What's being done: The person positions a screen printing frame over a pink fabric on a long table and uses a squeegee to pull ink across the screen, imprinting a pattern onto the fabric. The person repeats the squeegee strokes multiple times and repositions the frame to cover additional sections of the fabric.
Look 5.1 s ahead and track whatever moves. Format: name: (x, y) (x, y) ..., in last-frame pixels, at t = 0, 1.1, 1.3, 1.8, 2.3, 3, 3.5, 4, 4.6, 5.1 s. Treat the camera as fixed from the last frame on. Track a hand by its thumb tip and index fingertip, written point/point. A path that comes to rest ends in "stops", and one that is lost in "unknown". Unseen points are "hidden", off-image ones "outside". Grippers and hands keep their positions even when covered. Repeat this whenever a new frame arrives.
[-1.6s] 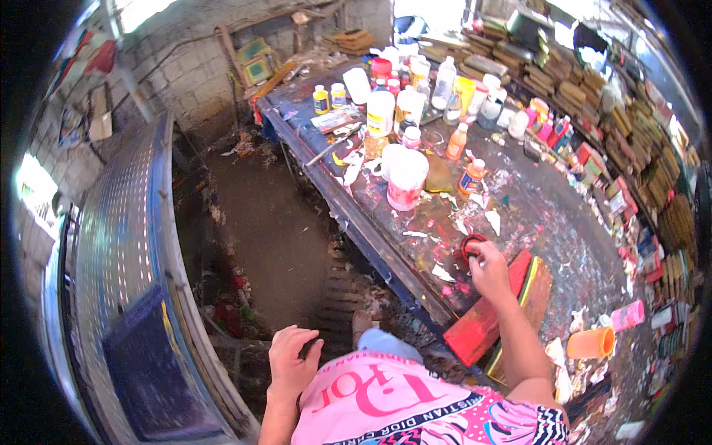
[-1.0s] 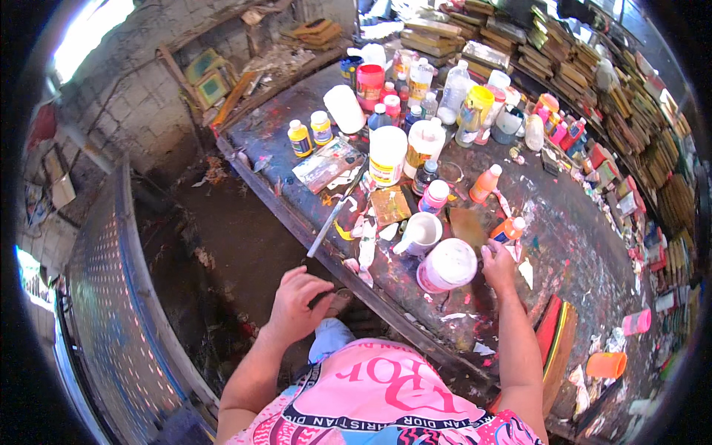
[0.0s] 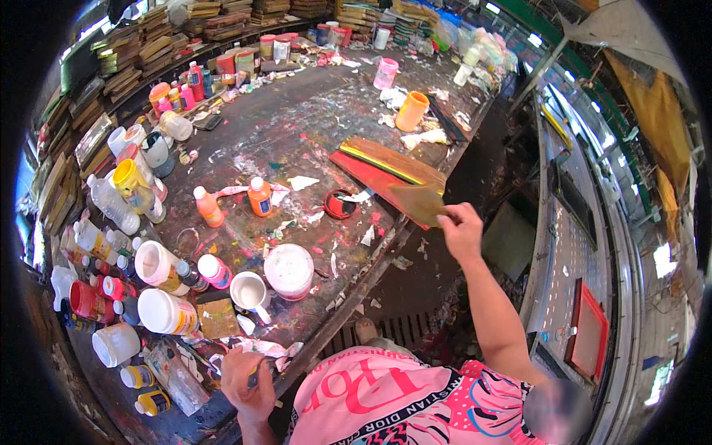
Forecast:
yellow-brown scraper card: (419, 204) (533, 175) (545, 176) (587, 215) (584, 236) (558, 262) (557, 265) (595, 231) (573, 139) (557, 111)
black screen printing frame: (574, 202) (574, 202) (574, 202) (574, 202) (574, 202) (566, 211) (573, 207) (581, 170) (545, 108) (534, 90)
wooden squeegee with yellow edge: hidden (555, 181) (555, 181) (555, 181) (555, 181) (555, 181) (553, 180) (561, 146) (536, 107) (529, 101)
left hand: (264, 363)/(258, 360) (455, 172)/(458, 166) (455, 148)/(459, 143) (488, 126)/(489, 124) (536, 146)/(542, 144) (559, 191)/(559, 190) (570, 179)/(570, 176) (567, 143)/(568, 140) (527, 95)/(526, 91) (516, 80)/(514, 77)
right hand: (441, 217)/(445, 210) (541, 193)/(542, 185) (555, 190)/(557, 184) (580, 216)/(582, 219) (578, 231)/(578, 236) (556, 248)/(555, 255) (555, 252)/(551, 258) (589, 222)/(587, 227) (568, 139)/(569, 143) (555, 115)/(556, 116)

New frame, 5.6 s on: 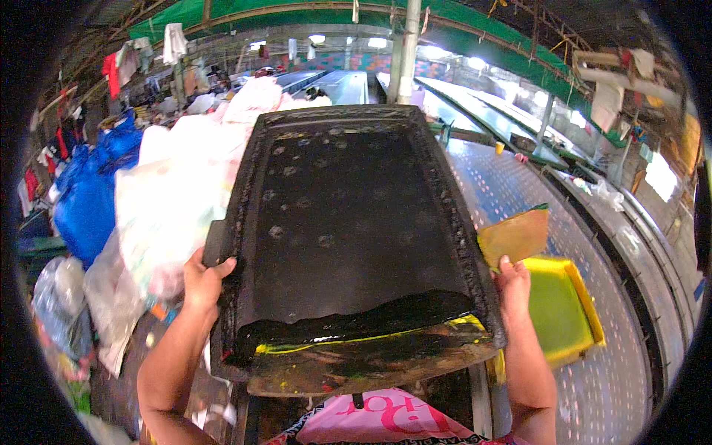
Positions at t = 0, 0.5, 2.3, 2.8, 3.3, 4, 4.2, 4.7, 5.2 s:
yellow-brown scraper card: (515, 236) (443, 150) (370, 87) (397, 83) (427, 87) (456, 103) (470, 111) (489, 127) (517, 121)
black screen printing frame: (354, 239) (352, 140) (339, 90) (370, 79) (403, 80) (434, 91) (450, 99) (473, 117) (489, 123)
wooden squeegee with yellow edge: (373, 358) (356, 225) (348, 119) (370, 111) (397, 104) (421, 107) (434, 111) (457, 121) (473, 137)
left hand: (233, 261)/(227, 246) (270, 148)/(266, 140) unknown
right hand: (501, 257)/(498, 253) (438, 164)/(436, 163) (368, 92)/(367, 92) (395, 88)/(395, 89) (426, 94)/(427, 95) (456, 112)/(458, 114) (468, 122)/(470, 123) (487, 138)/(490, 140) (518, 132)/(521, 132)

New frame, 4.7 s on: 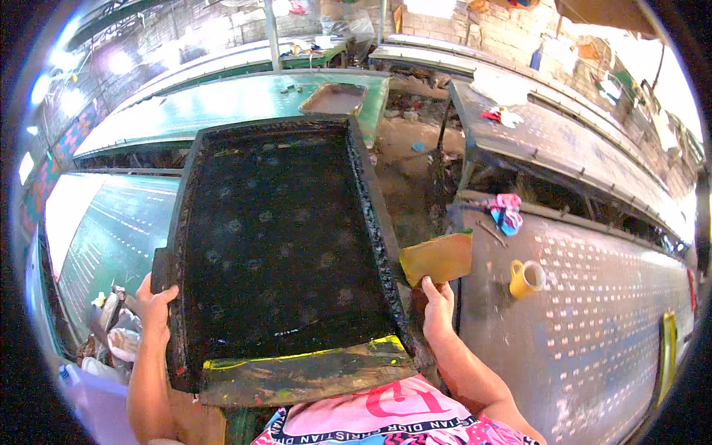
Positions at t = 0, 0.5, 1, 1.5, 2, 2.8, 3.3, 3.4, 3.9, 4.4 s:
yellow-brown scraper card: (437, 258) (417, 110) (349, 75) (319, 77) (319, 77) hidden hidden hidden hidden hidden
black screen printing frame: (284, 256) (284, 183) (259, 201) (240, 220) (199, 218) (164, 209) (139, 207) (141, 206) (131, 197) (117, 200)
wooden squeegee with yellow edge: (306, 374) (319, 271) (346, 212) (331, 165) (292, 128) (220, 121) (189, 134) (185, 139) (163, 144) (142, 154)
left hand: (175, 289)/(168, 271) (203, 214)/(195, 203) (217, 234)/(198, 235) (251, 294)/(228, 322) (232, 281)/(209, 335) (185, 167)/(166, 187) (139, 190)/(124, 200) (138, 196)/(124, 208) (129, 192)/(119, 200) (113, 200)/(108, 207)
right hand: (424, 277)/(426, 266) (423, 137)/(427, 129) (360, 90)/(361, 83) (285, 142)/(274, 151) (238, 128)/(228, 144) (181, 155)/(175, 167) (169, 156)/(165, 165) (167, 156)/(164, 164) (157, 149)/(156, 158) (139, 153)/(137, 162)

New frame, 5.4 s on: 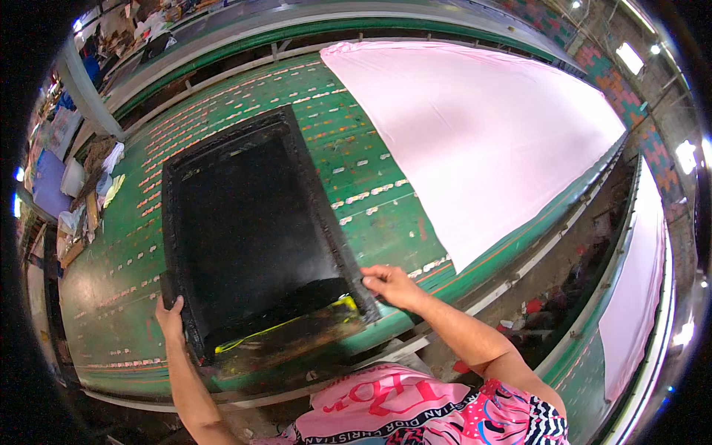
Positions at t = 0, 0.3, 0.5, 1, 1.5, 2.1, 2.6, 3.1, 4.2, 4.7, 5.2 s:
black screen printing frame: (254, 234) (248, 232) (248, 232) (248, 232) (248, 232) (252, 234) (246, 221) (392, 184) (440, 184) (438, 192) (446, 187)
wooden squeegee with yellow edge: (289, 336) (290, 338) (290, 338) (290, 338) (290, 338) (291, 333) (303, 344) (456, 274) (496, 264) (503, 258) (497, 249)
left hand: (180, 297)/(167, 286) (150, 338)/(133, 335) (166, 425)/(155, 425) outside (160, 337)/(158, 337) (176, 285)/(168, 282) (158, 291)/(150, 287) (295, 244)/(280, 241) (389, 231)/(374, 231) (384, 227)/(371, 231) (386, 223)/(368, 227)
right hand: (364, 279)/(362, 275) (382, 217)/(393, 189) (370, 170)/(390, 147) (337, 164)/(347, 139) (378, 260)/(368, 246) (371, 270)/(365, 260) (382, 242)/(364, 247) (499, 192)/(485, 198) (526, 228)/(524, 212) (512, 262)/(505, 254) (506, 249)/(493, 243)

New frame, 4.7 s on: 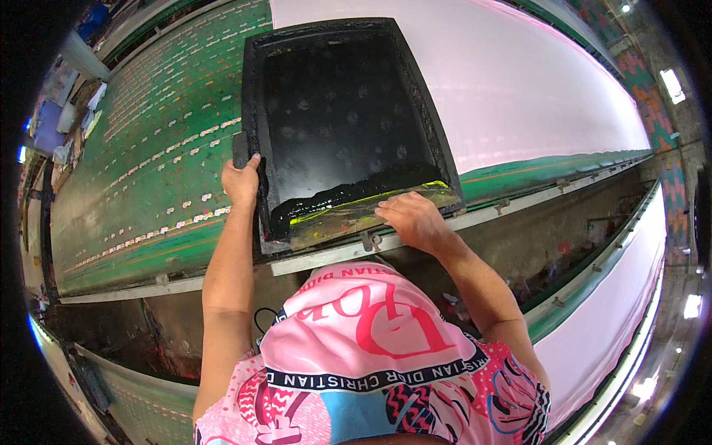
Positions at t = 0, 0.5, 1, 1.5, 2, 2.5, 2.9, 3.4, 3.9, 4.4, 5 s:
wooden squeegee with yellow edge: (373, 215) (368, 201) (356, 179) (328, 75) (321, 45) (326, 46) (326, 35) (326, 40) (337, 80) (364, 182) (368, 212)
left hand: (256, 156)/(247, 159) (255, 153)/(244, 155) (240, 161)/(241, 156) (234, 174)/(236, 170) (231, 178)/(234, 175) (231, 179)/(235, 177) (230, 182)/(234, 180) (229, 182)/(233, 182) (231, 173)/(234, 173) (248, 157)/(233, 155) (243, 160)/(226, 165)
right hand: (390, 224)/(377, 210) (384, 206)/(367, 194) (372, 187)/(352, 172) (331, 79)/(321, 74) (320, 47)/(313, 45) (327, 47)/(319, 44) (326, 35)/(322, 34) (328, 40)/(320, 38) (338, 81)/(332, 78) (370, 185)/(359, 179) (375, 234)/(366, 212)

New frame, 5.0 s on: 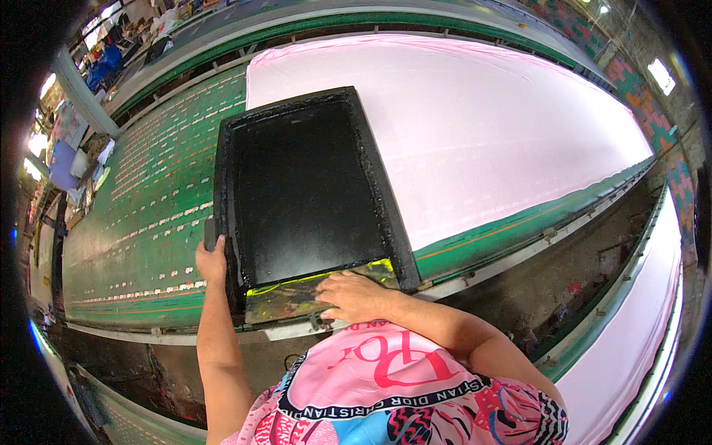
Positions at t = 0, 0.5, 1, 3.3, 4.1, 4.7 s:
black screen printing frame: (306, 200) (305, 194) (308, 193) (481, 161) stops
wooden squeegee with yellow edge: (323, 293) (321, 294) (322, 296) (517, 232) (516, 226) (471, 118)
left hand: (221, 238)/(209, 240) (218, 243)/(211, 244) (218, 246)/(213, 248) (437, 193)/(423, 202) (427, 189)/(419, 181) (426, 198)/(418, 188)
right hand: (327, 313)/(321, 292) (397, 229)/(398, 209) (415, 219)/(402, 212) (535, 237)/(528, 230) (525, 229)/(513, 220) (467, 128)/(455, 120)

